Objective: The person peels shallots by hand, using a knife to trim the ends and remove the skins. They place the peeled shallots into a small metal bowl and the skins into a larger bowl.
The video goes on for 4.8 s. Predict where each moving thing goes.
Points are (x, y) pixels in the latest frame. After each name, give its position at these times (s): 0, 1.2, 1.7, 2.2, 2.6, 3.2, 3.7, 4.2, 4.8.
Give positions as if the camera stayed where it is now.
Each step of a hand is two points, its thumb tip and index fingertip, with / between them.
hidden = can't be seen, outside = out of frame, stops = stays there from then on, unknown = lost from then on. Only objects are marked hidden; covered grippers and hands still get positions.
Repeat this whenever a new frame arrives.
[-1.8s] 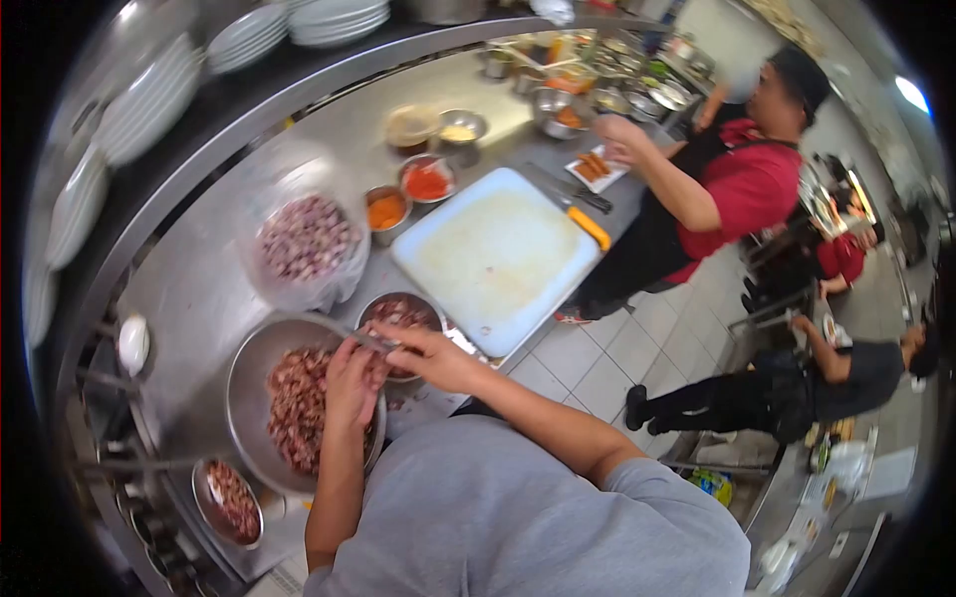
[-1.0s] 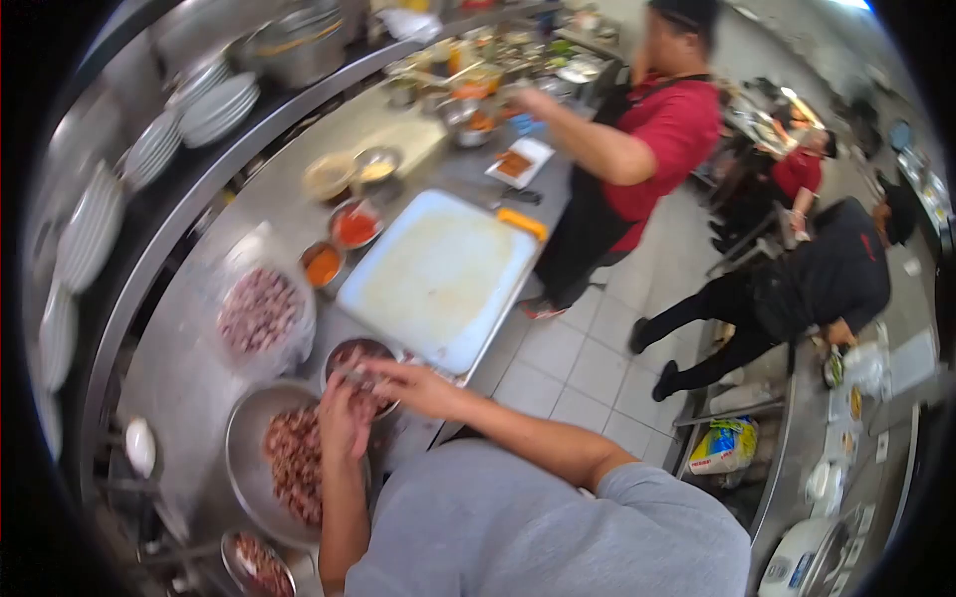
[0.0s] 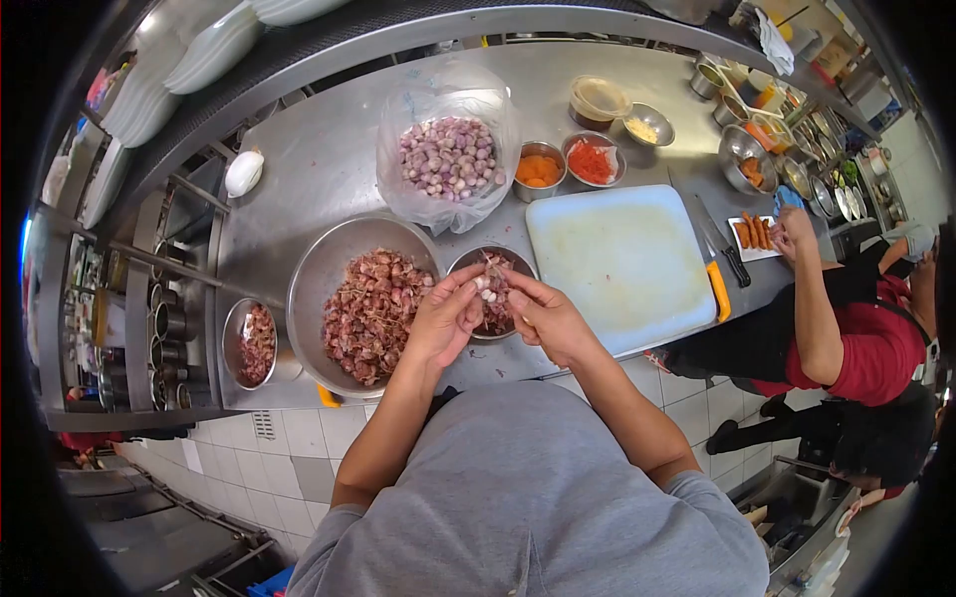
small knife with yellow-orange handle: (505, 291) (466, 277) (472, 271) (500, 299) (509, 289) (474, 282) (500, 278) (458, 286) (460, 279)
small purple shallot: (482, 282) (446, 262) (452, 267) (430, 230) hidden hidden hidden hidden hidden
small purple shallot: hidden hidden hidden hidden hidden (424, 277) (447, 271) (448, 264) (448, 275)
left hand: (473, 285)/(484, 268) (445, 269)/(448, 249) (451, 280)/(455, 257) (420, 234)/(432, 215) (424, 214)/(428, 216) (431, 289)/(441, 269) (451, 280)/(454, 264) stops
right hand: (512, 298)/(498, 274) (469, 290)/(471, 252) (474, 282)/(471, 256) (505, 271)/(484, 292) (509, 277)/(501, 267) (477, 265)/(467, 266) (477, 286)/(473, 270) (459, 299)/(460, 260) (464, 293)/(463, 255)

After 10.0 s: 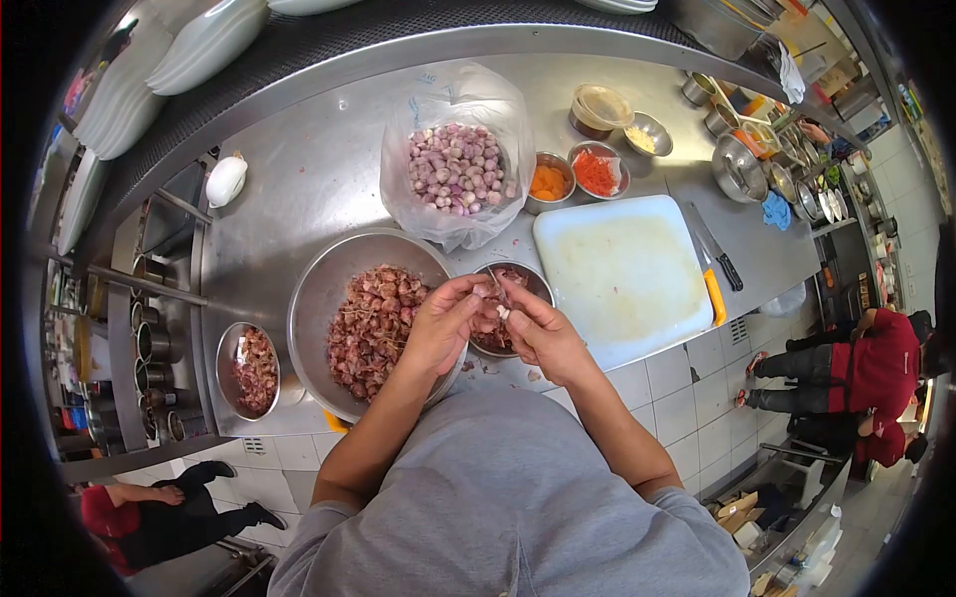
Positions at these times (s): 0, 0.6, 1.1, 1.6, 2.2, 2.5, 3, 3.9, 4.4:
small knife with yellow-orange handle: (505, 300) (498, 308) (494, 308) (505, 301) (536, 318) (542, 323) (607, 326) (574, 434) (565, 460)
small purple shallot: (482, 290) (483, 294) (481, 290) (473, 280) (439, 184) hidden hidden hidden hidden
left hand: (475, 297)/(487, 281) (478, 305)/(482, 284) (477, 305)/(483, 282) (464, 285)/(474, 268) (440, 193)/(437, 169) (502, 291)/(511, 274) (495, 299)/(498, 285) (546, 360)/(553, 341) (557, 355)/(550, 348)
right hand: (513, 316)/(501, 283) (503, 330)/(495, 293) (501, 331)/(494, 293) (511, 313)/(509, 276) (549, 285)/(531, 330) (563, 289)/(527, 332) (608, 310)/(587, 295) (561, 441)/(560, 420) (549, 464)/(552, 443)

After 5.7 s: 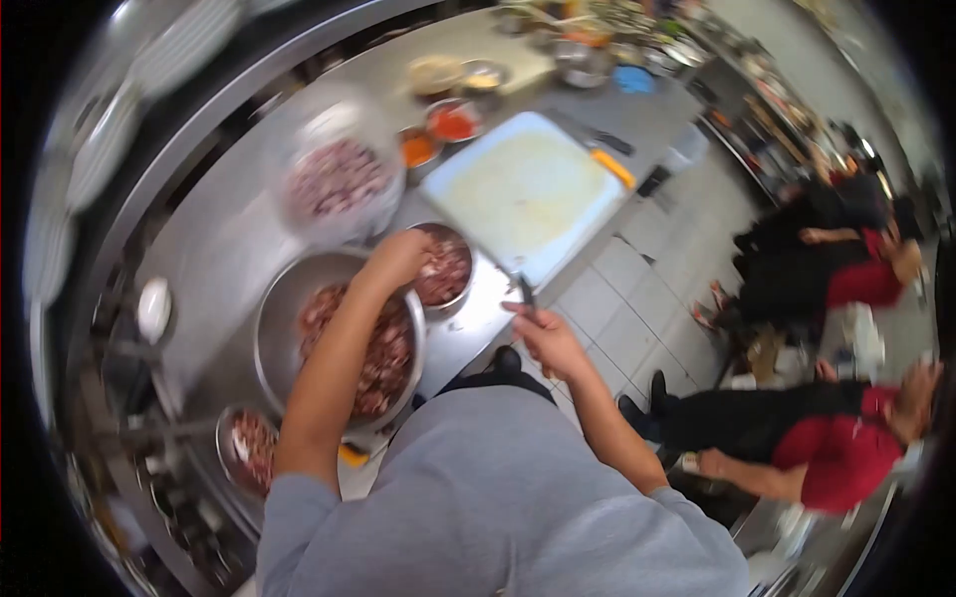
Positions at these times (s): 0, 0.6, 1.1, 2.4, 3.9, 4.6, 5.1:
small knife with yellow-orange handle: (530, 310) (487, 302) (464, 298) (417, 314) (409, 340) (427, 329) (425, 313)
left hand: (431, 259)/(430, 253) (356, 381)/(333, 340) (328, 337)/(329, 327) (306, 334)/(306, 312) (344, 332)/(339, 329) (333, 319)/(337, 322) (356, 318)/(356, 316)
right hand: (516, 322)/(506, 308) (470, 305)/(460, 297) (447, 304)/(436, 295) (407, 336)/(399, 292) (403, 354)/(406, 345) (413, 343)/(409, 333) (413, 329)/(406, 315)

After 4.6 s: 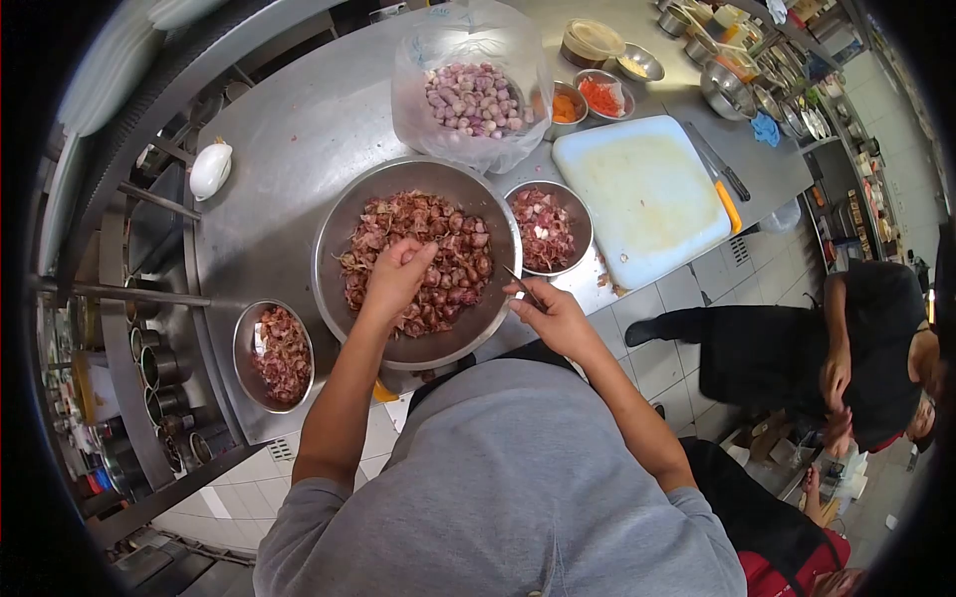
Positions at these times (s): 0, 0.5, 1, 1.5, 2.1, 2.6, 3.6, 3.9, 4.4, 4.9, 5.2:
small knife with yellow-orange handle: (532, 297) (538, 281) (512, 282) (517, 272) (535, 266) (550, 275) (539, 252) (533, 255) (556, 273) (558, 269) (562, 259)
small purple shallot: (417, 254) (449, 263) (468, 255) (500, 253) (519, 254) (519, 240) (515, 224) (517, 236) (531, 240) (527, 241) (511, 227)
left hand: (430, 247)/(432, 251) (459, 257)/(457, 253) (461, 259)/(467, 238) (493, 255)/(494, 238) (518, 263)/(519, 243) (510, 240)/(518, 218) (509, 230)/(512, 214) (515, 243)/(519, 223) (529, 252)/(530, 224) (516, 242)/(520, 221) (503, 230)/(507, 213)
right hand: (512, 307)/(509, 294) (520, 292)/(516, 274) (499, 295)/(492, 261) (526, 284)/(517, 245) (543, 281)/(538, 252) (556, 251)/(536, 240) (543, 251)/(548, 220) (537, 266)/(538, 225) (553, 249)/(542, 236) (559, 242)/(546, 236) (565, 234)/(555, 221)

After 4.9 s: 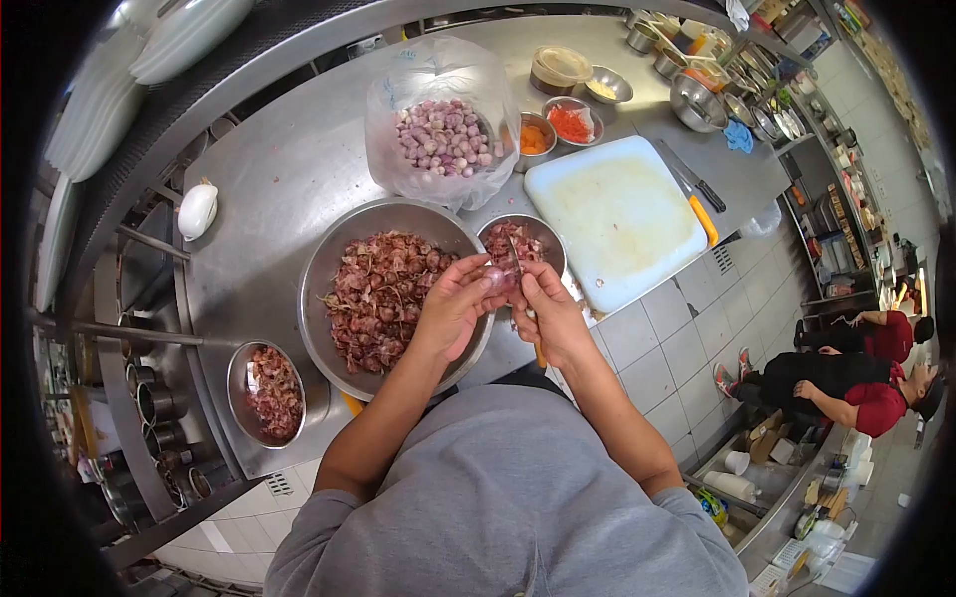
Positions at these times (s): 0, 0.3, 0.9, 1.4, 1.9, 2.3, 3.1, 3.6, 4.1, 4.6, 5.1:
small knife with yellow-orange handle: (527, 303) (532, 292) (501, 283) (502, 282) (503, 278) (539, 300) (543, 299) (558, 287) (548, 316) (581, 321) (558, 290)
small purple shallot: (497, 278) (481, 265) (484, 258) (486, 262) (484, 265) (502, 273) (529, 284) (536, 278) (732, 105) (568, 173) (534, 264)
left hand: (486, 280)/(489, 258) (473, 269)/(476, 251) (474, 266)/(479, 245) (482, 273)/(489, 254) (483, 276)/(483, 255) (500, 277)/(504, 262) (528, 287)/(529, 275) (541, 278)/(542, 263) (749, 107)/(725, 84) (560, 178)/(559, 168) (532, 266)/(535, 259)
right hand: (527, 277)/(514, 272) (533, 268)/(523, 256) (506, 295)/(504, 255) (509, 301)/(502, 266) (511, 298)/(502, 270) (547, 314)/(536, 276) (548, 312)/(538, 280) (567, 304)/(555, 272) (544, 271)/(537, 250) (595, 280)/(578, 254) (553, 297)/(545, 262)

